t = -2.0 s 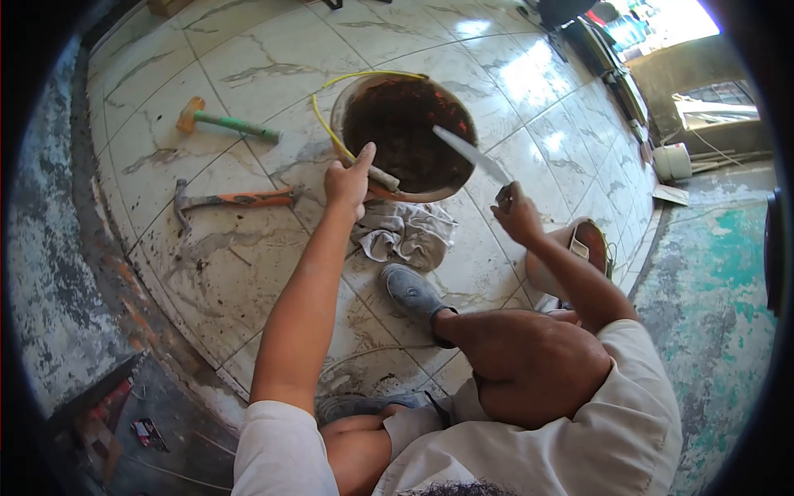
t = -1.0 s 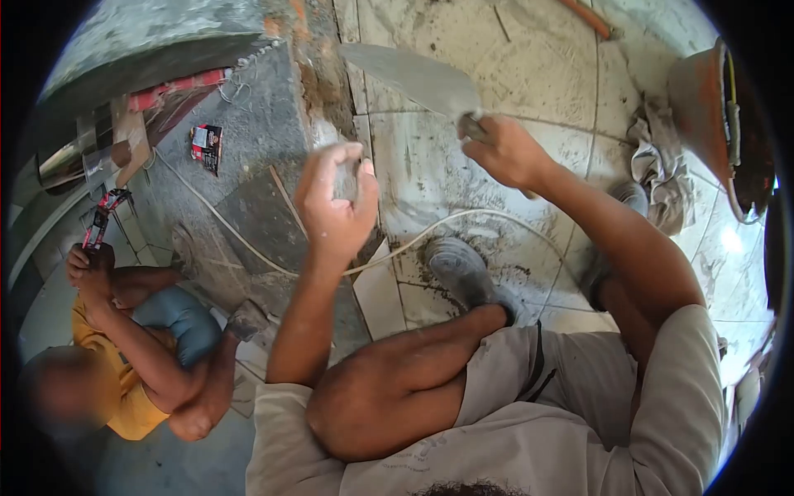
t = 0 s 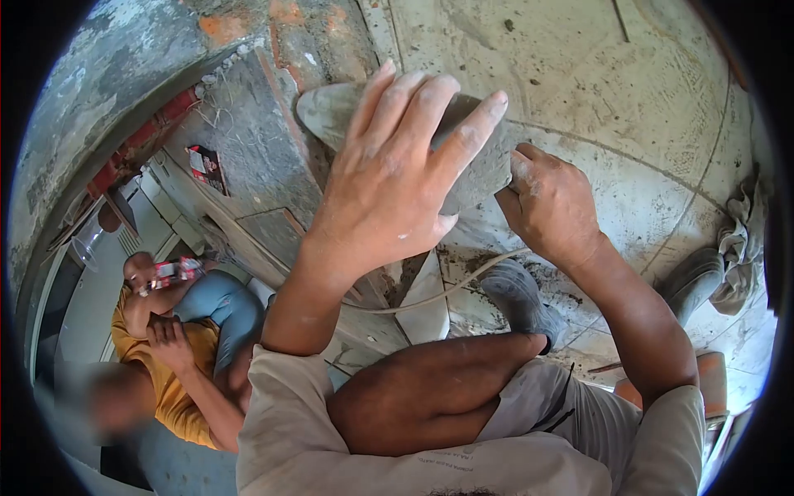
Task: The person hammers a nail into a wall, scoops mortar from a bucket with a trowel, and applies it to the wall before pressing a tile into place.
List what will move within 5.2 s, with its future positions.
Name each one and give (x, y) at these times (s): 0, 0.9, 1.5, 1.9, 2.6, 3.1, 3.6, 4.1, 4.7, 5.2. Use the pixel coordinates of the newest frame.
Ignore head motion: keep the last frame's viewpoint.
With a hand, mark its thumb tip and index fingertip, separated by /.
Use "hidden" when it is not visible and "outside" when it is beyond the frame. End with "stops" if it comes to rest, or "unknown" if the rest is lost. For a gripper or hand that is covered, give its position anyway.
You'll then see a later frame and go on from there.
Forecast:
steel trowel with wooden handle: (471, 161) (455, 159) (368, 183) (316, 146) (299, 146) (292, 138) (298, 130) (354, 88) (264, 88) (269, 93)
left hand: (439, 191)/(503, 106) (426, 182)/(471, 95) (270, 133)/(247, 113) (267, 124)/(248, 104) (266, 129)/(235, 96) (262, 135)/(234, 107) (259, 133)/(235, 100) (278, 115)/(245, 84) (300, 118)/(281, 88) (281, 123)/(240, 99)
right hand: (507, 187)/(500, 163) (482, 189)/(484, 168) (428, 235)/(427, 214) (380, 191)/(379, 170) (373, 182)/(370, 158) (369, 171)/(368, 148) (368, 161)/(367, 146) (403, 148)/(409, 139) (343, 138)/(345, 124) (339, 135)/(347, 126)

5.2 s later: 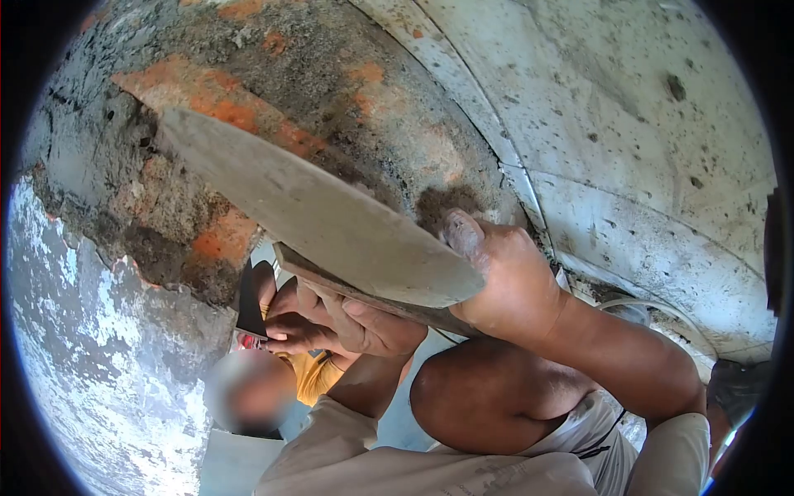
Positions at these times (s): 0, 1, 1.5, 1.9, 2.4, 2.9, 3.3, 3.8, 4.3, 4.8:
steel trowel with wooden handle: (335, 223) (405, 255) (402, 216) (442, 241) (432, 215) (519, 211) (431, 211) (449, 221) (455, 219) (628, 247)
left hand: (364, 280)/(305, 254) (361, 305)/(305, 261) (353, 305)/(301, 262) (355, 307)/(309, 264) (355, 304)/(313, 265) (351, 298)/(314, 262) (356, 302)/(314, 266) (354, 297)/(313, 264) (351, 296)/(311, 267) (345, 296)/(305, 279)
right hand: (436, 257)/(445, 239) (480, 302)/(490, 283) (460, 293)/(468, 267) (491, 314)/(497, 284) (472, 305)/(483, 270) (518, 308)/(533, 277) (475, 299)/(489, 272) (477, 311)/(495, 286) (482, 310)/(495, 275) (668, 354)/(691, 328)

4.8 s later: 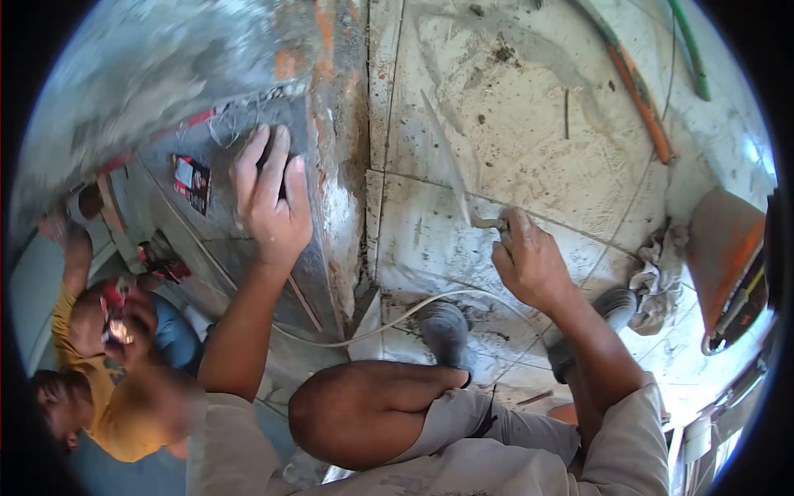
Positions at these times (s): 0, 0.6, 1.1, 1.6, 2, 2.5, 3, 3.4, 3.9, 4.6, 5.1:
steel trowel with wooden handle: (457, 180) (455, 81) (463, 124) (523, 151) (656, 235) (670, 254) (693, 258) (701, 239) (697, 234) (701, 247) (705, 251)
thin tangled wire: (231, 124) (231, 124) (231, 124) hidden hidden hidden hidden (269, 126) (278, 137) hidden hidden
left hand: (293, 159)/(280, 129) (311, 177)/(269, 139) (391, 198)/(383, 155) (275, 101)/(228, 115) (265, 109)/(221, 126) (262, 108)/(226, 113) (233, 105)/(224, 105) (240, 98)/(233, 101) (264, 117)/(230, 100) (288, 108)/(246, 114) (285, 112)/(252, 99)
right hand: (498, 242)/(506, 221) (505, 131)/(533, 124) (486, 207)/(504, 185) (570, 252)/(585, 216) (653, 353)/(671, 324) (646, 361)/(660, 335) (659, 362)/(672, 341) (670, 344)/(678, 325) (671, 339)/(678, 326) (670, 350)/(678, 329) (671, 351)/(680, 331)

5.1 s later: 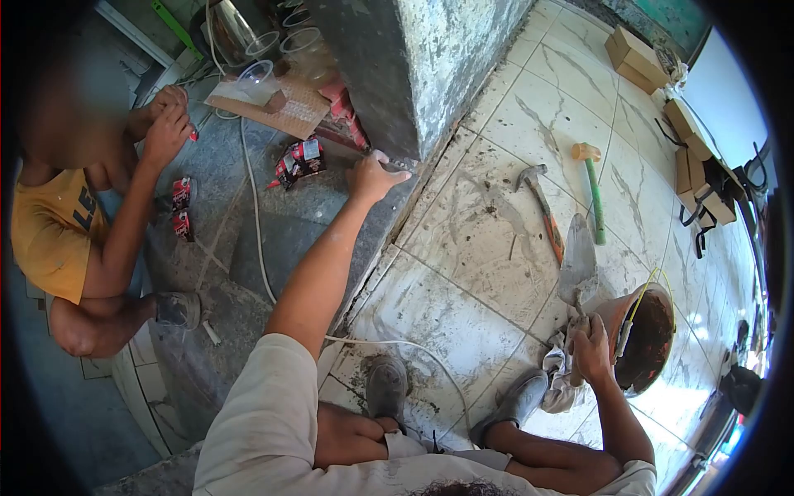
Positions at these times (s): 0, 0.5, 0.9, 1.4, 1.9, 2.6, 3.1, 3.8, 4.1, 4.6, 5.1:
steel trowel with wooden handle: (578, 270) (581, 275) (582, 275) (584, 272) (465, 188) (409, 157) (388, 153) (435, 182) (514, 227) (460, 241) (492, 177)
left hand: (412, 175)/(388, 160) (415, 177)/(391, 162) (407, 168)/(394, 161) (390, 157)/(387, 157) (369, 176)/(362, 168) (367, 176)/(361, 173) (368, 175)/(362, 173) (377, 179)/(368, 164) (445, 210)/(440, 183) (410, 217)/(409, 183) (404, 208)/(393, 175)
right hand: (577, 332)/(580, 325) (579, 336)/(582, 331) (581, 337)/(583, 333) (581, 337)/(585, 329) (495, 252)/(501, 227) (463, 207)/(473, 213) (430, 208)/(439, 218) (464, 240)/(467, 237) (537, 292)/(542, 279) (467, 275)/(472, 277) (506, 211)/(509, 216)

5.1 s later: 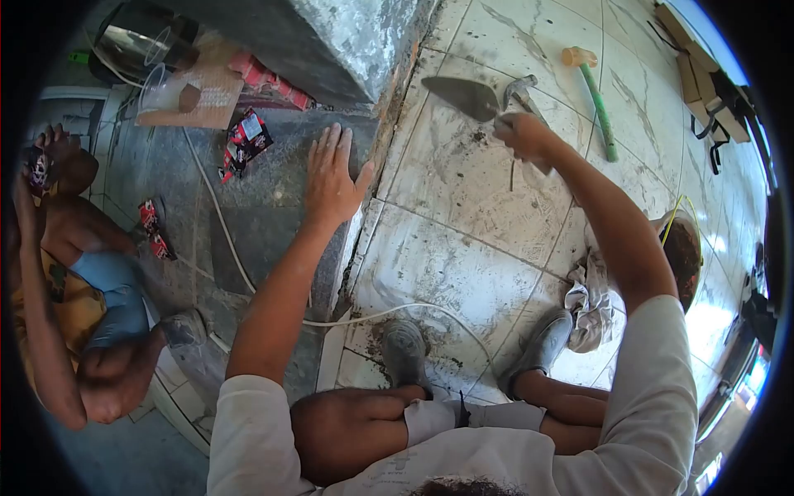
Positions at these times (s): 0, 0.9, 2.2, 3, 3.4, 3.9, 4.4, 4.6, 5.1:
steel trowel with wooden handle: (471, 100) (468, 88) (417, 219) (429, 178) (413, 222) (393, 288) (409, 237) (395, 267) (417, 228)
right hand: (496, 139)/(501, 143) (479, 120)/(489, 130) (440, 237)/(449, 248) (453, 206)/(461, 208) (447, 234)/(451, 234) (414, 293)/(426, 306) (429, 241)/(442, 261) (417, 260)/(429, 280) (444, 271)/(448, 256)

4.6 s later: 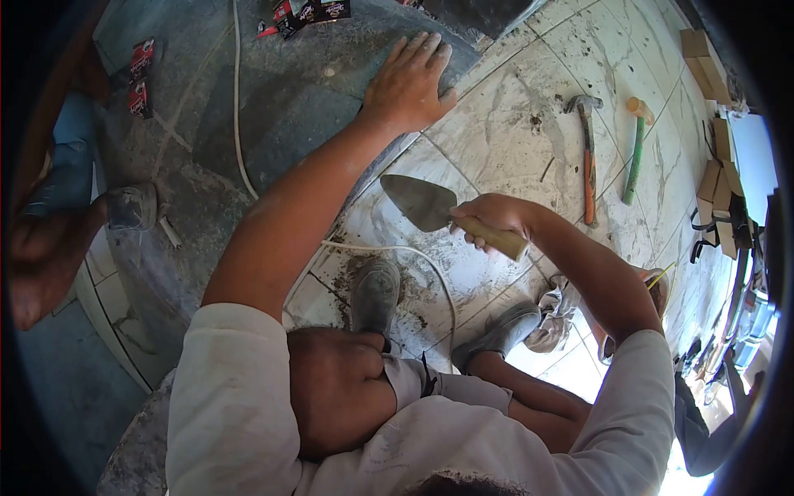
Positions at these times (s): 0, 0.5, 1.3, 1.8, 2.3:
steel trowel with wooden handle: (427, 205) (457, 175) (445, 201) (446, 198) (432, 208)
left hand: (453, 87)/(445, 43) (458, 100)/(455, 59) (435, 212)/(458, 179) (439, 206)/(460, 180) (419, 227)/(440, 185)
right hand: (456, 207)/(456, 231) (470, 228)/(475, 215) (470, 238)/(462, 227) (463, 239)/(459, 228) (459, 246)/(452, 232)

